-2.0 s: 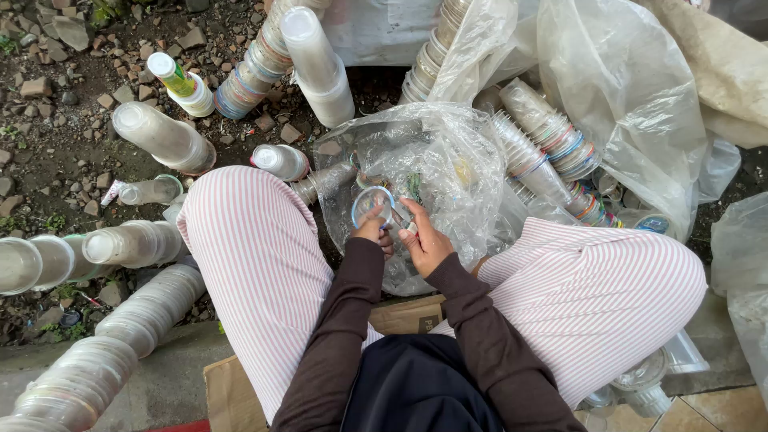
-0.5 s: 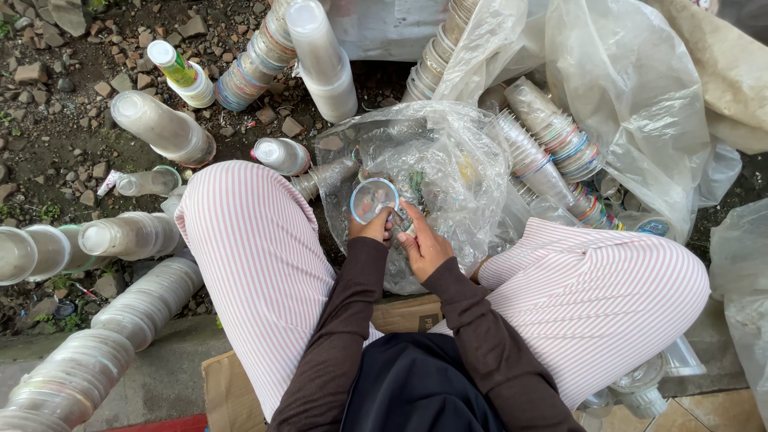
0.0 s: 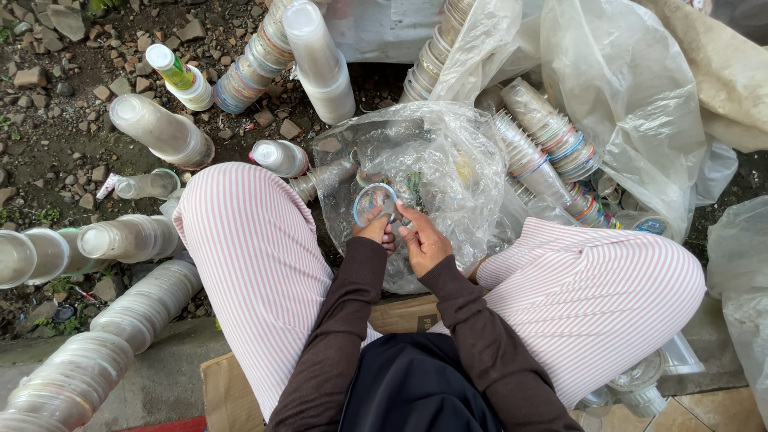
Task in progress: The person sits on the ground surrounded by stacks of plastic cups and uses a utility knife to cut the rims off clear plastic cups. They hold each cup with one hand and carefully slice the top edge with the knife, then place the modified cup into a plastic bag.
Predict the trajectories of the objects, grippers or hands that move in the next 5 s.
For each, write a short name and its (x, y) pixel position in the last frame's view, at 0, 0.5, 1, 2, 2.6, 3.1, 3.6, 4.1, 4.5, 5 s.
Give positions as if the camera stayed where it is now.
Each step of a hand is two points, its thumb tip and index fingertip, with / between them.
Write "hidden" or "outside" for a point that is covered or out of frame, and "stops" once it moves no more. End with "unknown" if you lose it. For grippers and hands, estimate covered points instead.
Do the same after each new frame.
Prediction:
clear plastic cup with blue rim: (376, 205) (366, 199) (371, 199) (390, 207) (398, 199) (380, 193) stops
red and black utility knife: (403, 224) (401, 228) (405, 224) (433, 221) (441, 220) (423, 240) (406, 214) (414, 219) (416, 220) (419, 239)
left hand: (391, 219)/(378, 211) (375, 206)/(355, 197) (377, 210)/(350, 199) (386, 214)/(371, 189) (417, 216)/(394, 222) (396, 208)/(384, 205) (388, 202)/(373, 201) (397, 199)/(383, 200) stops
right hand: (401, 228)/(396, 206) (395, 237)/(395, 201) (398, 233)/(396, 202) (415, 206)/(422, 194) (422, 208)/(431, 215) (424, 204)/(414, 204) (404, 222)/(400, 202) (407, 216)/(409, 179) (409, 216)/(406, 191) (420, 213)/(415, 190)

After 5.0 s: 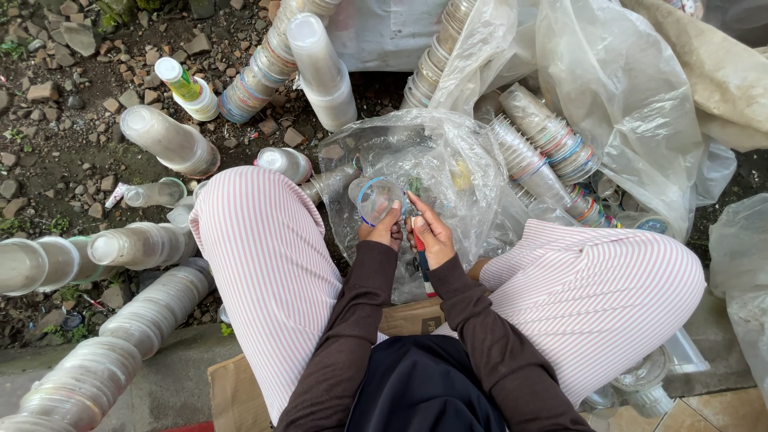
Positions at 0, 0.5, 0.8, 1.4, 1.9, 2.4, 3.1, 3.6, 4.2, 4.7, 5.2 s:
clear plastic cup with blue rim: (378, 199) (374, 202) (358, 203) (387, 205) (408, 224) (394, 214) (372, 210) (373, 210) (357, 201) (367, 208) (405, 220)
red and black utility knife: (419, 242) (415, 246) (412, 246) (437, 218) (428, 219) (401, 227) (402, 220) (403, 220) (405, 221) (420, 244) (438, 222)
left hand: (399, 204)/(386, 206) (392, 203)/(379, 207) (379, 200)/(370, 208) (416, 216)/(392, 222) (392, 220)/(397, 208) (387, 217)/(388, 204) (391, 212)/(391, 206) (391, 214)/(393, 209) (385, 206)/(390, 222) (383, 205)/(387, 217) (389, 221)/(390, 186)
right hand: (420, 216)/(414, 194) (414, 220)/(409, 200) (412, 227)/(406, 205) (420, 213)/(422, 209) (417, 207)/(421, 193) (403, 223)/(404, 197) (399, 222)/(393, 204) (401, 218)/(397, 190) (401, 226)/(396, 207) (420, 213)/(408, 200) (422, 218)/(422, 207)

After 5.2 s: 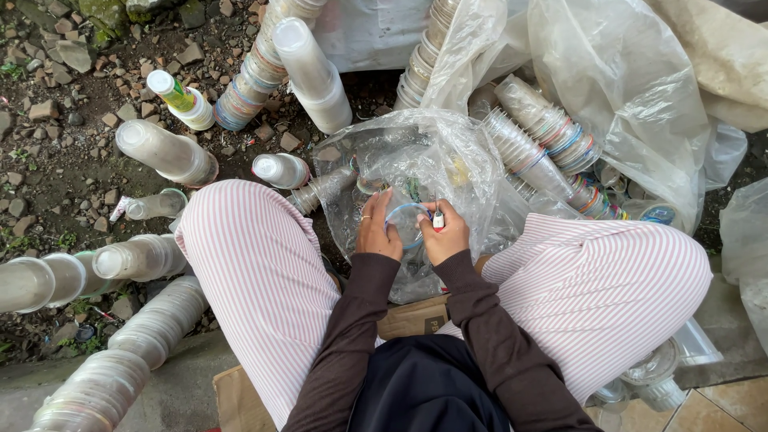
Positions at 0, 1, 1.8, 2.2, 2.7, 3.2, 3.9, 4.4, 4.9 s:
clear plastic cup with blue rim: (404, 223) (386, 221) (375, 217) (387, 218) (387, 216) (401, 219) (405, 228) (411, 223) (405, 217)
red and black utility knife: (438, 223) (399, 240) (409, 226) (402, 237) (405, 231) (421, 223) (439, 222) (445, 218) (439, 208)
left hand: (389, 225)/(388, 190) (374, 221)/(359, 192) (376, 229)/(381, 197) (375, 226)/(387, 195) (388, 224)/(404, 203) (390, 216)/(403, 198) (392, 215)/(391, 199) (397, 217)/(391, 202) (383, 217)/(382, 216)
right hand: (422, 220)/(422, 209) (403, 240)/(398, 211) (406, 224)/(393, 204) (398, 238)/(395, 201) (399, 234)/(398, 206) (418, 213)/(414, 195) (419, 217)/(425, 213) (431, 214)/(435, 209) (434, 210)/(451, 193)

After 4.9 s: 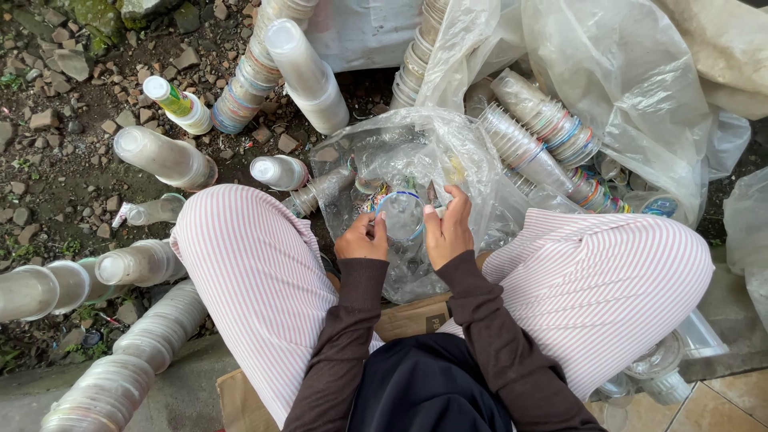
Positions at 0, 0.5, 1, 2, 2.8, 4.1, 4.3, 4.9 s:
red and black utility knife: (434, 206) (405, 226) (407, 229) (406, 229) (409, 228) (405, 229) (405, 229) (426, 220)
left hand: (378, 217)/(377, 216) (383, 218)/(380, 213) (384, 225)/(380, 214) (392, 226)/(388, 214) (396, 230)/(396, 219) (388, 225)/(387, 212) (387, 223)/(387, 211) (383, 222)/(381, 205)
right hand: (429, 208)/(446, 190) (400, 228)/(397, 214) (397, 234)/(400, 199) (398, 237)/(397, 200) (401, 233)/(406, 206) (398, 232)/(399, 204) (397, 233)/(400, 207) (414, 210)/(421, 185)

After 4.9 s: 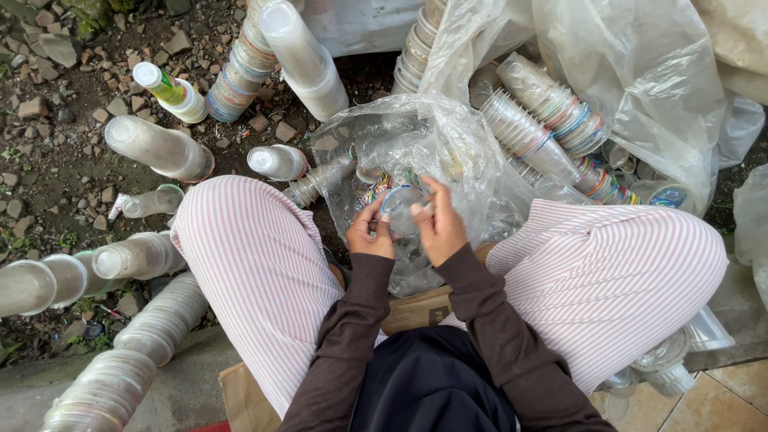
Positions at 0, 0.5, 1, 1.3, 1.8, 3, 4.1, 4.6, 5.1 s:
clear plastic cup with blue rim: (403, 212) (402, 221) (415, 210) (421, 197) (396, 206) (373, 194) (370, 202) (381, 210) (365, 201)
red and black utility knife: (427, 212) (428, 221) (446, 210) (452, 209) (428, 223) (429, 248) (403, 223) (411, 211) (403, 221)
left hand: (384, 215)/(382, 197) (391, 201)/(384, 203) (380, 206)/(382, 206) (424, 227)/(394, 186) (390, 212)/(371, 177) (401, 211)/(397, 215) (393, 212)/(386, 229) (404, 216)/(397, 230) (386, 202)/(382, 224)
right hand: (416, 203)/(422, 177) (414, 218)/(422, 211) (434, 204)/(439, 201) (437, 204)/(444, 206) (409, 219)/(418, 222) (418, 210)/(413, 207) (398, 231)/(400, 211) (406, 215)/(410, 201) (403, 228)/(396, 192)

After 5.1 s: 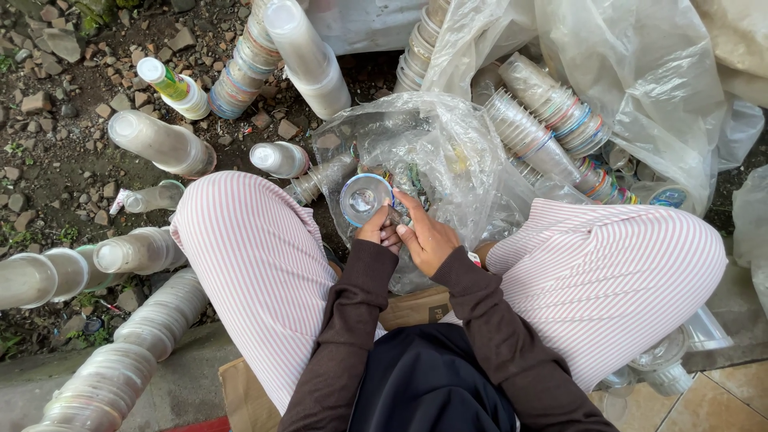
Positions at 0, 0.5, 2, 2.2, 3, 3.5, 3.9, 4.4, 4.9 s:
clear plastic cup with blue rim: (366, 199) (371, 202) (384, 200) (380, 200) (385, 201) (360, 199) (363, 197) (371, 202) (373, 201)
red and black utility knife: (404, 220) (403, 219) (420, 207) (437, 226) (438, 234) (408, 220) stops
left hand: (387, 200)/(383, 222) (396, 211)/(383, 224) (404, 208)/(390, 224) (401, 204)/(388, 221) (407, 206)/(402, 210) (382, 202)/(380, 221) (387, 197)/(382, 219) (396, 208)/(385, 221) (399, 208)/(390, 218)
right hand: (404, 226)/(398, 190) (400, 226)/(401, 206) (417, 201)/(412, 192) (436, 188)/(421, 192) (415, 206)/(417, 210) (401, 224)/(406, 208) (400, 226)/(398, 193) stops

